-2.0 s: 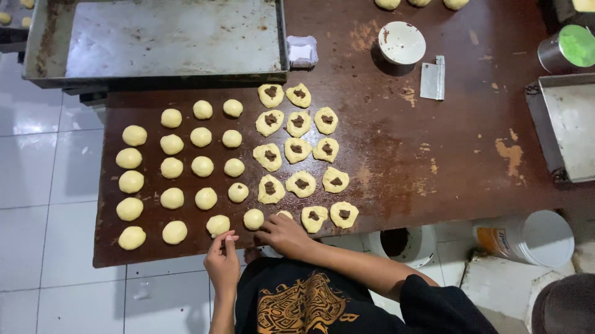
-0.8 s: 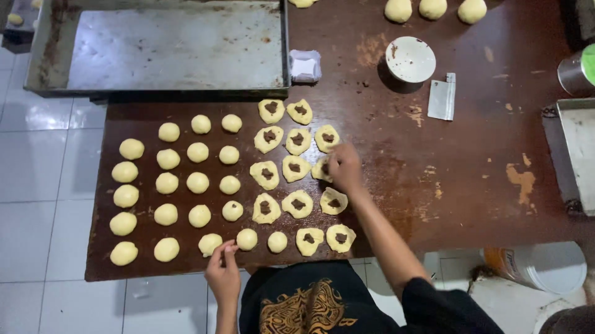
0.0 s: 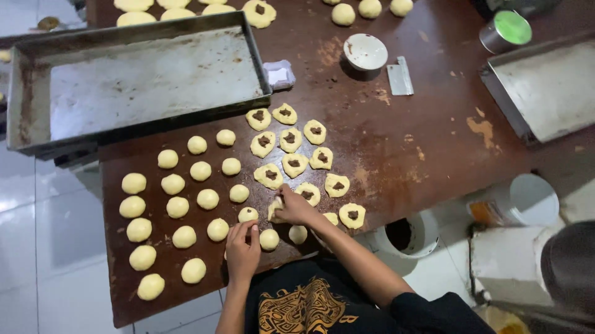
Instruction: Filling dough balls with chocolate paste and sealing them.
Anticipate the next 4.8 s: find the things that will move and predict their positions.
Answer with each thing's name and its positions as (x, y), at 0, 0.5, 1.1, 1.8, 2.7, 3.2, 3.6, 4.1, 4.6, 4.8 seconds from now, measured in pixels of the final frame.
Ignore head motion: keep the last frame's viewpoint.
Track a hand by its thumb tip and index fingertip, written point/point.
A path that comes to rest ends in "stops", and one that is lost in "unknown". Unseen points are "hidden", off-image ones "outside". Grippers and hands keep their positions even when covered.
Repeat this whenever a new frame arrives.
chocolate-filled dough piece: (276, 210) (277, 210) (273, 201) (268, 209) (259, 219) (258, 228) (264, 220) (270, 219) stops
left hand: (256, 230)/(256, 223) (259, 215)/(257, 205) (272, 208)/(260, 193) (253, 211)/(253, 205) (236, 218)/(259, 203) (233, 212)/(264, 202) (232, 220)/(258, 203) (243, 221)/(263, 204) (254, 226)/(257, 215) (257, 224)/(263, 205)
right hand: (277, 213)/(281, 193) (276, 222)/(274, 206) (273, 203)/(272, 194) (282, 218)/(282, 215) (266, 217)/(264, 201) (265, 226)/(257, 216) (270, 220)/(269, 217) (277, 220)/(275, 216) stops

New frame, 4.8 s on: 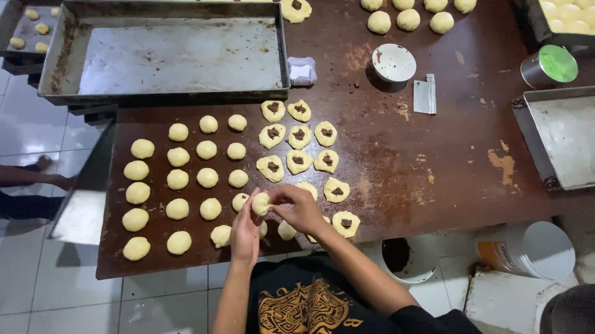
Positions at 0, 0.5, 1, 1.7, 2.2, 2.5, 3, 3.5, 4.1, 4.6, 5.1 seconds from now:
chocolate-filled dough piece: (261, 203) (246, 201) (245, 202) (266, 199) (270, 200) (274, 197) (262, 192) stops
chocolate-filled dough piece: (271, 168) (271, 168) (271, 168) (271, 168) (264, 170) (268, 168) (280, 174) (279, 182) (282, 186) (284, 185) (278, 187)
round dough ball: (262, 229) (262, 229) (262, 229) hidden hidden hidden (254, 224) (248, 227) (254, 226) (254, 226) (244, 222)
round dough ball: (221, 236) (221, 236) (221, 236) (221, 236) (221, 236) (221, 236) (221, 236) (221, 236) (214, 237) (204, 231) (204, 231)
left hand: (245, 204)/(256, 187) (243, 202)/(249, 187) (243, 196)/(256, 191) (272, 206)/(266, 188) (281, 208)/(264, 188) (280, 209)/(272, 188) (260, 231)/(252, 213) (261, 239)/(249, 217) (223, 241)/(219, 230) (250, 232)/(240, 211) (259, 233)/(249, 206)
right hand: (266, 208)/(267, 200) (259, 206)/(260, 193) (259, 210)/(258, 206) (280, 192)/(280, 185) (269, 176)/(273, 169) (267, 178)/(269, 166) (281, 177)/(290, 170) (282, 186)/(290, 176) (282, 191)/(291, 181) (283, 188)/(291, 180) (277, 190)/(287, 178)

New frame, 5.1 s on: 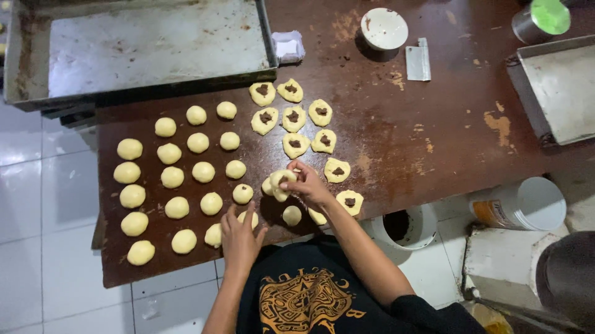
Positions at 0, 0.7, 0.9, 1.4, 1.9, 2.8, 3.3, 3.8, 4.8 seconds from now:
chocolate-filled dough piece: (282, 183) (268, 172) (267, 179) (265, 175) (270, 187) (277, 186) (285, 188) (274, 189) (256, 186)
left hand: (265, 230)/(251, 203) (257, 188)/(263, 170) (253, 177)/(255, 165) (236, 170)/(248, 168) (258, 187)/(267, 171) (252, 181)/(272, 170) (259, 185)/(277, 174) (255, 195)/(263, 187) (240, 189)/(246, 175)
right hand: (279, 185)/(288, 171) (273, 174)/(274, 167) (273, 172)/(277, 158) (274, 184)/(272, 184) (276, 180)/(277, 174) (285, 187)/(283, 184) (290, 193)/(287, 186) (285, 198)/(280, 189) (265, 188)/(262, 182)

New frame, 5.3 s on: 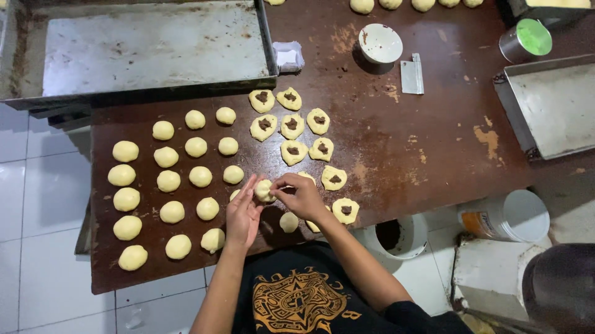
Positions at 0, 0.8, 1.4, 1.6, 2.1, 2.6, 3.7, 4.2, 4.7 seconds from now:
chocolate-filled dough piece: (265, 190) (286, 190) (267, 171) (270, 172) (272, 171) (273, 166) stops
chocolate-filled dough piece: (263, 126) (263, 126) (263, 126) (263, 126) (267, 133) (260, 139) (276, 179) (287, 191) (252, 197)
left hand: (249, 191)/(252, 173) (267, 192)/(275, 183) (272, 174)/(264, 157) (281, 180)/(262, 161) (280, 179)/(261, 156) (247, 192)/(242, 180) (257, 182)/(264, 176) (266, 190)/(274, 172) (223, 182)/(252, 169)
right hand: (272, 194)/(273, 191) (294, 193)/(290, 190) (298, 181)/(294, 173) (299, 181)/(294, 173) (269, 129)/(276, 126) (253, 144)/(262, 131) (292, 197)/(294, 177) (288, 183)/(285, 166) (263, 201)/(262, 196)

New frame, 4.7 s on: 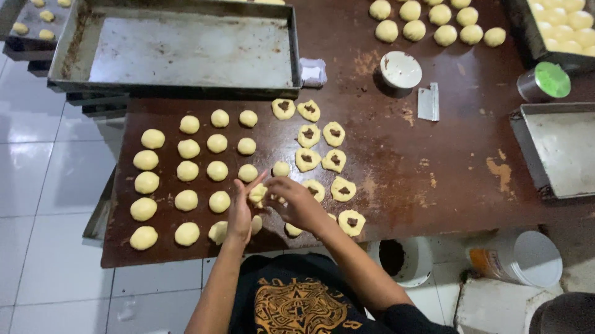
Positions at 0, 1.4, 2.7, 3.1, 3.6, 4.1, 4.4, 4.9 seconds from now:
chocolate-filled dough piece: (258, 193) (283, 192) (268, 193) (257, 190) (265, 186) (277, 183) (274, 154) (276, 145)
left hand: (233, 179)/(260, 171) (251, 185)/(267, 177) (238, 189)/(259, 186) (233, 189)/(253, 181) (253, 184)/(257, 173) (269, 185)/(266, 177) (277, 163)/(274, 148) (293, 165)/(281, 145)
right hand: (267, 202)/(267, 197) (289, 195)/(287, 193) (278, 196)/(273, 191) (271, 197)/(265, 189) (278, 191)/(274, 185) (287, 189)/(286, 180) (303, 177)/(303, 170) (281, 120)/(286, 108)

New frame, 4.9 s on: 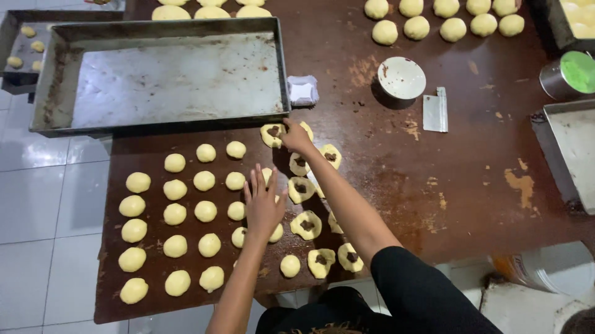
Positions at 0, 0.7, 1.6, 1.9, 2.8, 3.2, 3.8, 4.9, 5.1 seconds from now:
chocolate-filled dough piece: (272, 135) (266, 126) (256, 222) (257, 222) (256, 240) (254, 230) (251, 234) (265, 231) (270, 232)
left hand: (286, 191)/(274, 169) (260, 223)/(258, 211) (243, 216)/(256, 196) (242, 222)/(234, 197) (246, 226)/(259, 211) (233, 218)/(257, 212) (226, 225)/(249, 210) (237, 227)/(254, 212) (248, 227)/(262, 209)
right hand: (275, 137)/(281, 122) (267, 130)/(270, 121) (265, 211)/(264, 209) (269, 213)/(268, 206) (266, 232)/(262, 213) (272, 227)/(262, 219) (270, 233)/(262, 225) (274, 231)/(273, 222) (276, 230)/(276, 225)

